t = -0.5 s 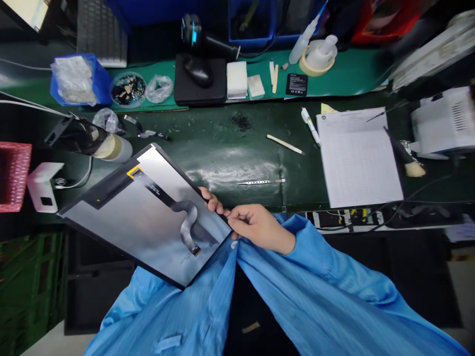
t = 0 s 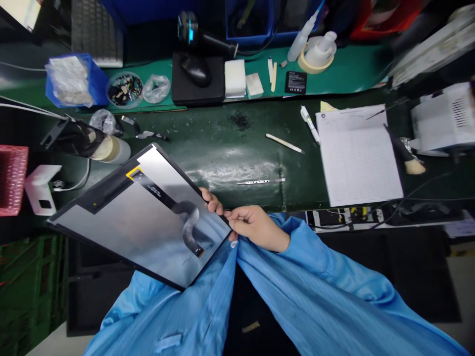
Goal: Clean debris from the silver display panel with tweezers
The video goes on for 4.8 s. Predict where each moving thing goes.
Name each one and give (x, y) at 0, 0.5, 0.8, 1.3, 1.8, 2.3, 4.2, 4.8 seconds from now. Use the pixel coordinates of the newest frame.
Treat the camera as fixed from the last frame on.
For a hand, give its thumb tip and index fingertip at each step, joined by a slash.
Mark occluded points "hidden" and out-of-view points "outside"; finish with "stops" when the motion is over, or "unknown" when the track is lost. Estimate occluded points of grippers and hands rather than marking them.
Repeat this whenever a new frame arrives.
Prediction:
silver display panel with flex cable: (145, 215) (143, 217) (144, 218) (145, 218) (148, 217) (160, 219) (172, 220) (171, 219)
metal tweezers: (261, 182) (261, 182) (261, 182) (261, 182) (261, 182) (259, 182) (248, 230) (249, 230)
right hand: (225, 226)/(230, 228) (225, 227)/(230, 228) (226, 227)/(229, 228) (227, 226)/(231, 229) (228, 228)/(230, 228) (254, 182)/(253, 179) (246, 232)/(236, 229) (244, 231)/(238, 228)

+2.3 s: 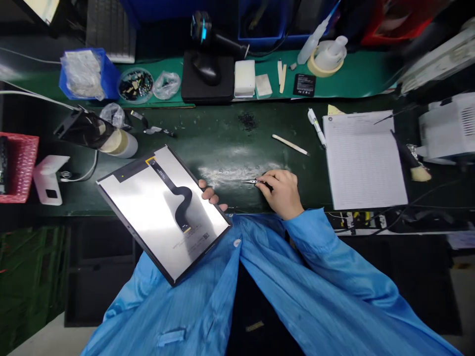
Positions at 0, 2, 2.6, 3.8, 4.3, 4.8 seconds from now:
silver display panel with flex cable: (165, 213) (178, 214) stops
metal tweezers: (264, 182) (253, 227) stops
left hand: (186, 187)/(199, 187) (198, 190)/(210, 191) (198, 190)/(210, 189) (192, 189)/(210, 188) stops
right hand: (258, 181)/(258, 179) (250, 229)/(239, 226) stops

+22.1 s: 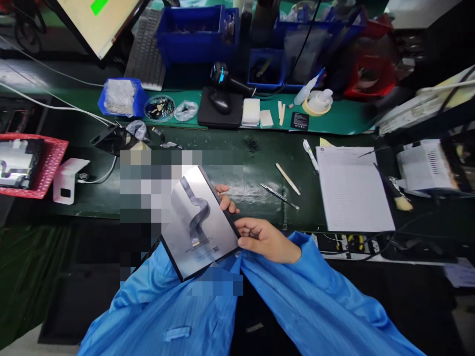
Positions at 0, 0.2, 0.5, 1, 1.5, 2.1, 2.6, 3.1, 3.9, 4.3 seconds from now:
silver display panel with flex cable: (189, 222) (189, 224) (191, 221) (192, 218) (181, 222) (200, 238) (203, 244) (205, 248) (204, 253) (206, 252)
right hand: (237, 245)/(228, 234) (235, 244)/(231, 239) (235, 245)/(232, 239) (235, 243)/(231, 239) (232, 240)/(223, 237) (242, 219)/(232, 222) (251, 210)/(238, 214) (249, 211)/(249, 221) (252, 214)/(249, 222) (254, 217)/(252, 226)

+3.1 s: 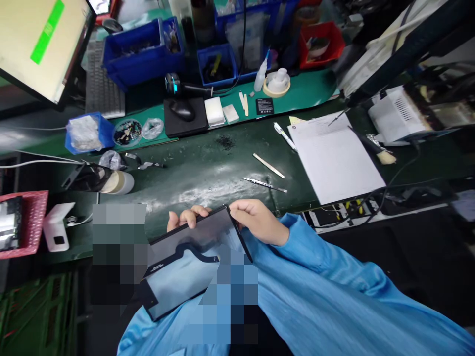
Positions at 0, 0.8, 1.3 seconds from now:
left hand: (171, 211)/(190, 231) (174, 211)/(199, 233) (176, 211)/(201, 234)
right hand: (228, 213)/(232, 221) (233, 213)/(234, 222) (236, 216)/(237, 226)

